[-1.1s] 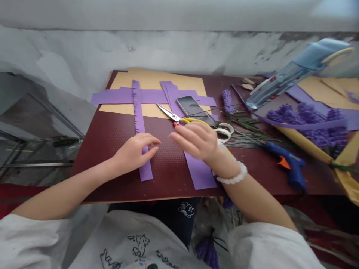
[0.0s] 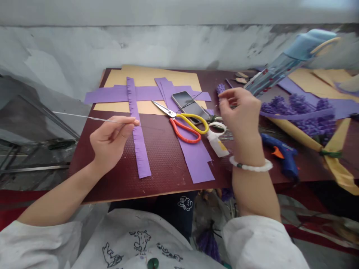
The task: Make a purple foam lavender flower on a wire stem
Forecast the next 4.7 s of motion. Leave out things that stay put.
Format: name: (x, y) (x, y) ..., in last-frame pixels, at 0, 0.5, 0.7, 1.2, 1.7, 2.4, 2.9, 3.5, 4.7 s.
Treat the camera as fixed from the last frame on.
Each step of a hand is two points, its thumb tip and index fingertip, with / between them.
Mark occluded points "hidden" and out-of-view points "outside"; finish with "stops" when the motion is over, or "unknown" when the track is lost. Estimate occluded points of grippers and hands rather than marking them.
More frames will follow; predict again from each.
thin silver wires: (107, 121) (102, 116) (137, 131) (148, 153) (148, 154) (149, 155) (149, 156) (149, 157) (154, 173)
green floral tape roll: (219, 121) (216, 120) (215, 114) (210, 112) (209, 115) (213, 116) (210, 117) (218, 103) (157, 121)
left hand: (133, 125)/(137, 122) (134, 127)/(138, 122) (137, 130)/(142, 126) (152, 142)/(153, 141) (153, 143)/(153, 143) (154, 144)/(154, 143) (153, 144)/(154, 144) (154, 144)/(154, 144) (160, 157)/(156, 152)
right hand: (223, 102)/(215, 98) (214, 123)/(215, 126) (220, 114)/(218, 118) (212, 113)/(213, 117) (208, 119)/(214, 119) (217, 118)/(217, 117) (213, 117)/(212, 113) (213, 106)/(222, 104) (151, 129)/(156, 128)

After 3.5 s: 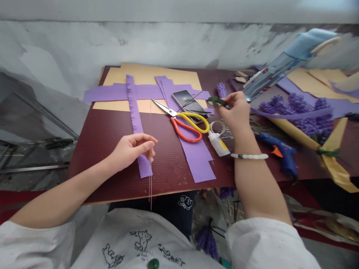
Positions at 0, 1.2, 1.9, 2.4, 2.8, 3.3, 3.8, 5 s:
thin silver wires: (151, 156) (156, 172) (154, 179) (153, 177) (152, 179) (151, 178) (151, 178) (151, 175)
green floral tape roll: (219, 102) (159, 121) (160, 121) (157, 126) (156, 131) (151, 132) (155, 134) (155, 134)
left hand: (156, 144)/(156, 143) (162, 156)/(158, 151) (160, 153)/(160, 147) (157, 146)/(155, 142) (156, 148)/(155, 142) (157, 148)/(157, 138) (158, 149)/(158, 141) (160, 157)/(162, 148)
right hand: (214, 105)/(223, 103) (153, 129)/(157, 127) (160, 122)/(161, 125) (157, 131)/(158, 126) (159, 127)/(159, 127) (159, 133)/(157, 131) (159, 128)/(158, 125) (160, 125)/(160, 127)

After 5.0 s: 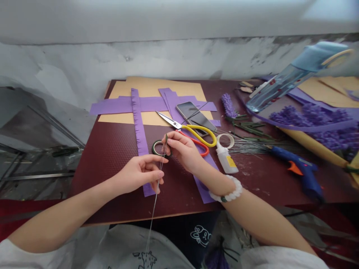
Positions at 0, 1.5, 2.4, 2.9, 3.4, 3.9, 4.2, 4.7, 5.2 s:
thin silver wires: (156, 194) (155, 196) (155, 195) (155, 190) (156, 190) (156, 189) (156, 189) (155, 189) (155, 186)
thin dark green stem: (195, 113) (195, 113) (195, 113) (195, 113) (195, 113) (195, 113) (196, 113) (209, 102) (204, 108)
left hand: (166, 174)/(168, 163) (163, 169)/(161, 162) (163, 167)/(158, 161) (164, 167)/(160, 162) (164, 165)/(160, 161) (163, 165)/(159, 160) stops
right hand: (166, 140)/(165, 142) (161, 147)/(157, 140) (208, 110)/(206, 117) (202, 108)/(196, 115) (205, 110)/(204, 110) (201, 110)/(195, 108) (202, 110)/(199, 112) (220, 111)/(218, 110) (207, 118)/(210, 108)

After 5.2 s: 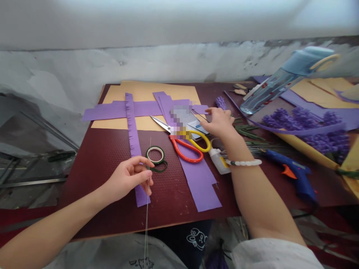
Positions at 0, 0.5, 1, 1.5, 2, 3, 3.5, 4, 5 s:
thin silver wires: (148, 197) (148, 196) (148, 196) (148, 196) (148, 196) (148, 196) (147, 197) (147, 199) (143, 203)
left hand: (154, 173)/(152, 169) (155, 173)/(152, 168) (156, 173)/(153, 168) (155, 173)/(153, 168) (155, 173)/(153, 168) (155, 173)/(153, 168) (155, 173)/(153, 168) (155, 173)/(152, 167) (146, 162)/(143, 158)
right hand: (201, 122)/(205, 112) (205, 119)/(201, 112) (210, 115)/(202, 106) (207, 116)/(200, 105) (198, 120)/(191, 116) (196, 122)/(190, 115) (202, 120)/(194, 120) (181, 133)/(165, 121) (148, 169)/(149, 168)

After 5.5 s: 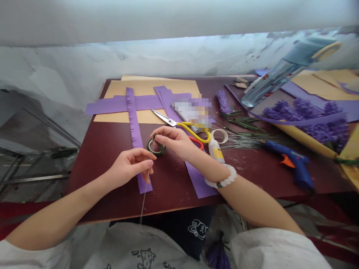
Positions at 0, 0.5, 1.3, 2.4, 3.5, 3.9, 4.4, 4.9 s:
thin silver wires: (145, 191) (145, 190) (148, 197) (150, 198) (146, 199) stops
left hand: (156, 164)/(154, 161) (155, 163)/(154, 160) (157, 163)/(157, 161) (159, 166)/(157, 164) (160, 163)/(158, 165) (157, 163)/(157, 165) (154, 163)/(155, 166) (156, 171)/(148, 173)
right hand: (154, 137)/(152, 138) (154, 137)/(153, 139) (152, 142)/(151, 145) (150, 148)/(147, 146) (147, 150)/(151, 149) (149, 151)/(147, 150) (149, 152)/(150, 153) (149, 158)/(150, 159)

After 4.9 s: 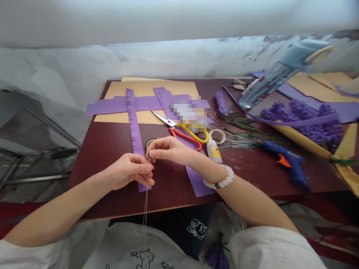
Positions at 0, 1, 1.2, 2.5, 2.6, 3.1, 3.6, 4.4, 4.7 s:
thin silver wires: (146, 197) (139, 197) (145, 194) (149, 195) (150, 195) (148, 197) (147, 197) (160, 202) (173, 200)
left hand: (155, 170)/(147, 172) (153, 159)/(150, 161) (154, 162)/(148, 163) (155, 163)/(153, 163) (156, 165)/(155, 165) (156, 162)/(149, 165) (156, 160)/(148, 162) (148, 157)/(147, 161) (146, 153)/(144, 160)
right hand: (148, 157)/(149, 157) (149, 150)/(148, 149) (150, 151)/(149, 151) (151, 153)/(151, 153) (151, 155)/(150, 154) (147, 152)/(151, 154) (146, 154)/(151, 152) (146, 169)/(151, 167) (148, 164)/(151, 165)

